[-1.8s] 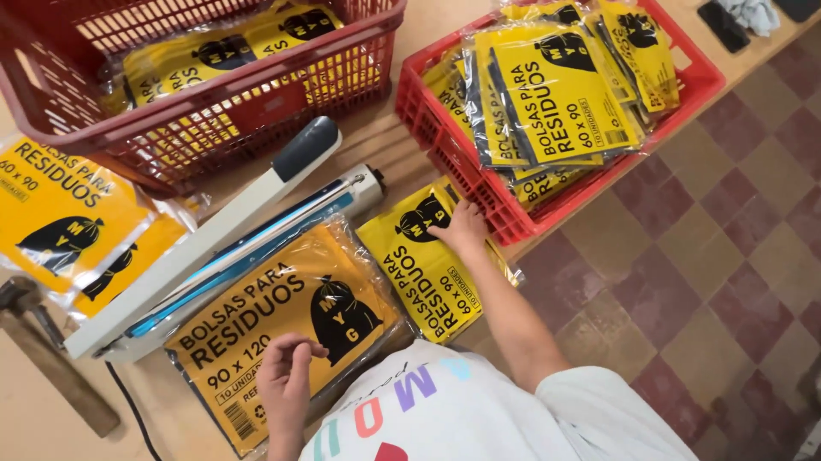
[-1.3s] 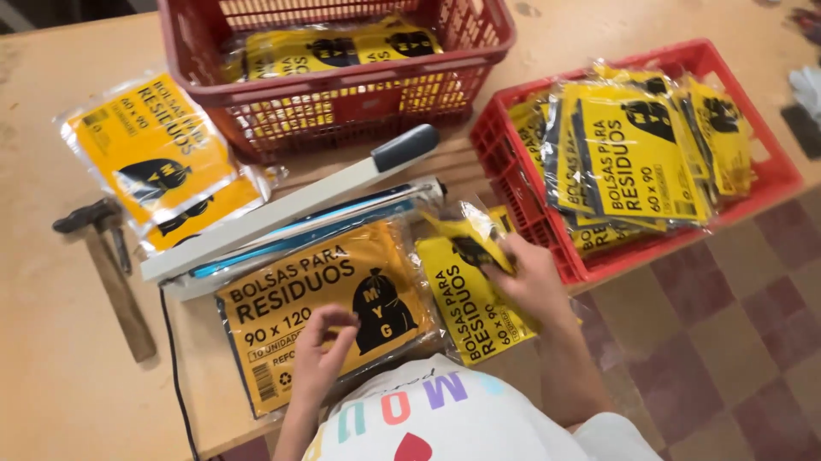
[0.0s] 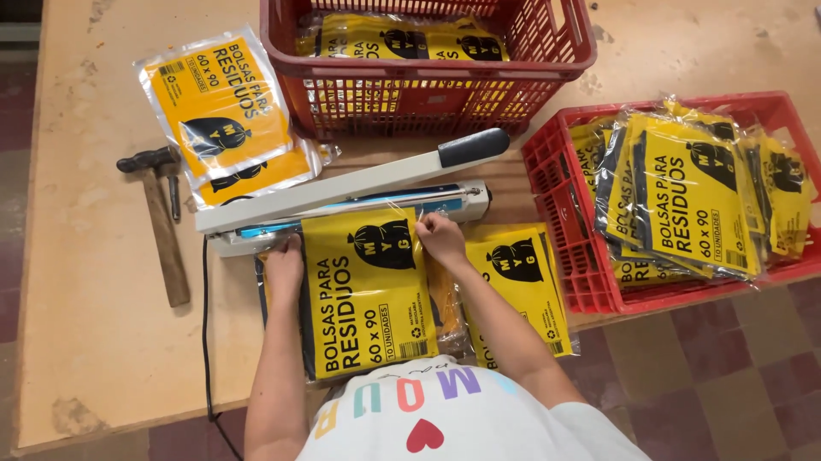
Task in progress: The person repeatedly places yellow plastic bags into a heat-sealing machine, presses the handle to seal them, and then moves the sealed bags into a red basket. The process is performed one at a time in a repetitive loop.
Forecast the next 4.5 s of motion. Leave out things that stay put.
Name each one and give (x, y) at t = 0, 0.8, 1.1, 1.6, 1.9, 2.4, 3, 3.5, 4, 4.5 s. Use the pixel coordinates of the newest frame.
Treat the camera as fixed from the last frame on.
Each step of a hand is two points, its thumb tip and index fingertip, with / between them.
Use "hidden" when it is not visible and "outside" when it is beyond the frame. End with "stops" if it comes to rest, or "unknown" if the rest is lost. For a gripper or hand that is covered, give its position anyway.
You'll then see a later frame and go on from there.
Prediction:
white heat sealer with black-tipped handle: (353, 187) (348, 207) (346, 206) (344, 202) (346, 202) (345, 187) stops
yellow 60x90 garbage bag pack: (366, 292) (368, 291) (369, 293) (365, 288) (364, 288) (366, 291) (402, 287) (397, 302) (377, 307) (713, 190)
left hand: (300, 235)/(302, 240) (292, 238)/(298, 248) (295, 237)/(301, 243) (322, 260)/(324, 266) (327, 267)/(326, 272) (322, 275)/(324, 280) (360, 290)/(356, 292) (320, 258)/(324, 256) (326, 265)/(330, 272) (354, 269)/(361, 274)
right hand: (412, 226)/(419, 234) (358, 182)/(380, 190) (353, 187)/(382, 190) (353, 187)/(381, 188) (351, 183)/(381, 186) (390, 209)/(393, 209) (458, 254)/(457, 245) (454, 229)/(446, 230) (429, 298)/(425, 287) (743, 190)/(787, 173)

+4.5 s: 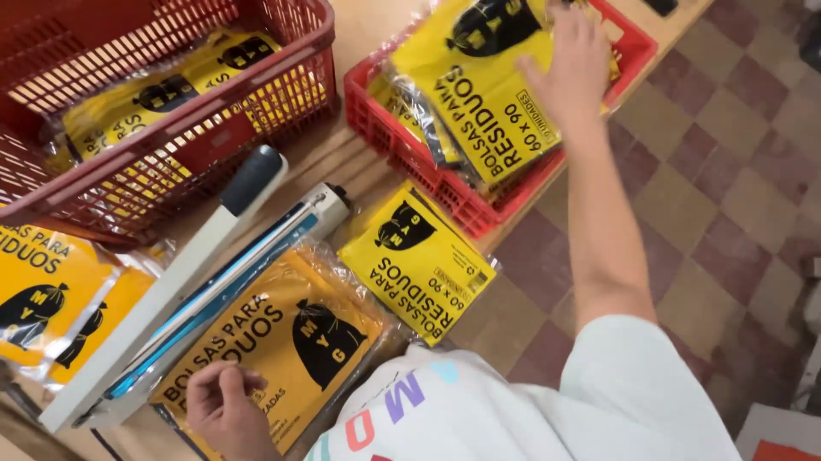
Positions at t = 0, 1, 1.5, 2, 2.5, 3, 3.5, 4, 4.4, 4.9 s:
white heat sealer with black-tipped handle: (177, 286) (177, 286) (177, 286) (177, 286) (177, 286) (177, 286) (177, 286) (177, 286) (168, 288) (196, 299)
yellow 60x90 garbage bag pack: (494, 83) (512, 49) stops
yellow 60x90 garbage bag pack: (417, 262) (403, 274) (289, 370) (287, 362) (300, 346) (304, 350) (303, 346) (287, 348) stops
left hand: (229, 368)/(237, 367) (269, 380)/(274, 379) (226, 392)/(225, 391) (185, 358)/(183, 355) (195, 360)/(194, 360) (198, 374)/(181, 358) (194, 363)/(197, 362) (174, 355)/(184, 356) (169, 355)/(179, 355) (175, 356)/(187, 360)
right hand: (511, 72)/(529, 39) (404, 248)/(399, 232) (317, 316)/(317, 279) (277, 269)/(279, 263) (287, 247)/(286, 244) (282, 291)/(274, 260) (282, 251)/(283, 253) (287, 249)/(279, 246) (196, 264)/(199, 261) (183, 276)/(224, 257)

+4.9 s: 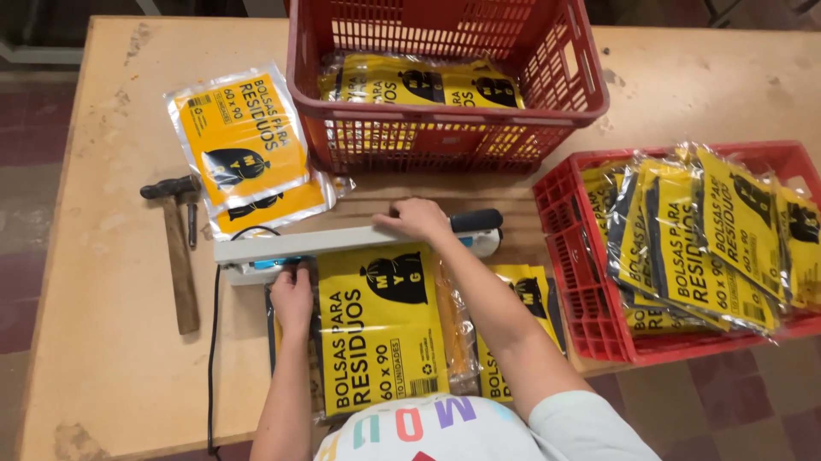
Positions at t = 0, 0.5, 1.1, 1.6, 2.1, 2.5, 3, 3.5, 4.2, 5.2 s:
yellow 60x90 garbage bag pack: (381, 327) (381, 330) (375, 328) (376, 321) (488, 281) (754, 232) stops
yellow 60x90 garbage bag pack: (516, 327) (516, 327) (516, 327) (516, 327) (516, 327) (516, 327) (499, 329) (499, 337) (422, 340) (376, 328)
left hand: (307, 267)/(307, 275) (343, 287)/(330, 288) (347, 313)/(330, 304) (341, 320)/(336, 316) (396, 345)/(396, 334) (413, 353)/(416, 345) (404, 357)/(409, 352) (394, 357)/(399, 354) (361, 329)/(360, 308) (303, 270)/(306, 272)
right hand: (370, 219)/(394, 223) (367, 223)/(394, 221) (372, 214)/(394, 221) (407, 267)/(408, 259) (579, 298)/(580, 293) (641, 288)/(643, 275) (538, 301)/(558, 299) (529, 309)/(533, 307) (511, 300)/(501, 301) (426, 245)/(437, 245)

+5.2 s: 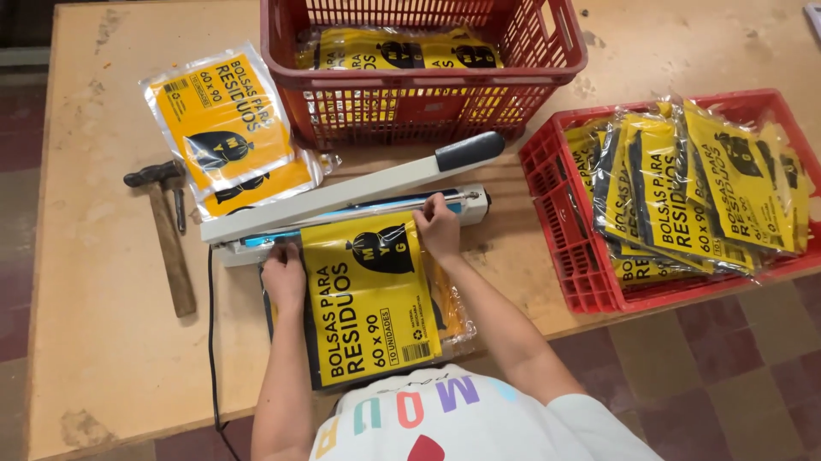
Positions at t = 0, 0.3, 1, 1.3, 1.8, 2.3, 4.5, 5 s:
white heat sealer with black-tipped handle: (351, 195) (349, 193) (346, 209) (344, 209) (344, 206) (348, 206) (451, 112) (451, 112)
yellow 60x90 garbage bag pack: (369, 298) (367, 298) (367, 298) (366, 294) (363, 286) (366, 296) (732, 186) (732, 186)
dark red slotted basket: (421, 64) (421, 64) (421, 64) (421, 64) (421, 64) (421, 64) (428, 26) (429, 15)
left hand: (292, 245)/(296, 247) (289, 244)/(292, 248) (300, 253)/(305, 263) (315, 264)/(315, 267) (317, 273)/(314, 270) (321, 289)/(318, 286) unknown
right hand: (413, 213)/(424, 213) (363, 183)/(377, 186) (350, 194)/(378, 198) (348, 192)/(378, 196) (347, 189)/(379, 192) (365, 174)/(375, 178) (456, 114)/(470, 75) (461, 126)/(467, 118)

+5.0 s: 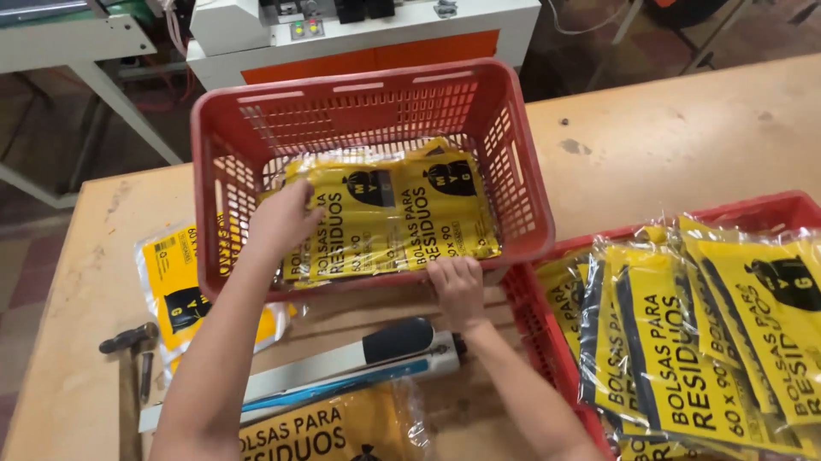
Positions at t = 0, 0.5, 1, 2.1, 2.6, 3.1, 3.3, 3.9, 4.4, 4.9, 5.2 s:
dark red slotted basket: (369, 186) (350, 203) (348, 200) (348, 198) (378, 202) (353, 239) stops
bunch of yellow garbage bag packs: (336, 224) (328, 223) (335, 226) (335, 224) (308, 173) (297, 280) (305, 453) outside outside outside (502, 460)
left hand: (324, 214)/(311, 201) (306, 167)/(253, 155) (309, 162)/(280, 181) (314, 168)/(302, 185) (288, 101)/(271, 129) (87, 222)/(13, 260) (224, 431)/outside (341, 424)/(330, 426) outside/(409, 444) outside/(411, 429) outside
right hand: (425, 277)/(429, 269) (443, 285)/(437, 282) (443, 285)/(435, 281) (442, 285)/(435, 282) (415, 256)/(418, 242) (369, 365)/(406, 249) (403, 437)/(424, 320) outside (534, 451)/(536, 423) outside outside

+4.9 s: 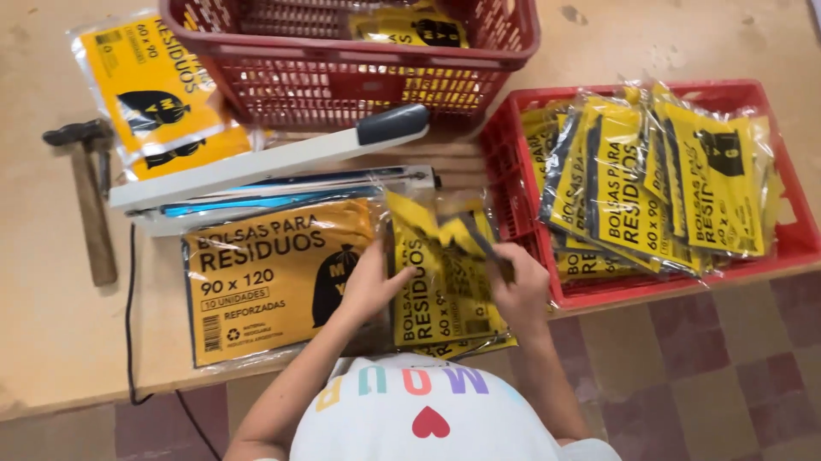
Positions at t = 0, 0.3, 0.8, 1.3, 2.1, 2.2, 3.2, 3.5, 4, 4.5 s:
white heat sealer with black-tipped handle: (269, 166) (269, 166) (269, 166) (269, 166) (280, 185) (280, 184) (281, 182) (271, 161) stops
bunch of yellow garbage bag packs: (439, 292) (459, 275) stops
yellow 60x90 garbage bag pack: (443, 262) (350, 274) (301, 281) (298, 275) (293, 277) (289, 274) (289, 270) (287, 271) (303, 279) (302, 280)
left hand: (418, 268)/(389, 233) (299, 260)/(296, 237) (233, 226)/(236, 229) (215, 229)/(226, 228) (214, 229)/(229, 236) (227, 225)/(237, 233) (257, 258)/(246, 254) (247, 261)/(236, 248) (244, 235)/(232, 223) (223, 207)/(223, 203)
right hand: (486, 258)/(487, 253) (411, 262)/(422, 244) (356, 207)/(361, 208) (298, 185)/(315, 191) (286, 163)/(317, 168) (289, 168)/(320, 168) (284, 161)/(314, 163) (315, 200)/(313, 199) (355, 240)/(353, 225) (349, 198)/(341, 191)

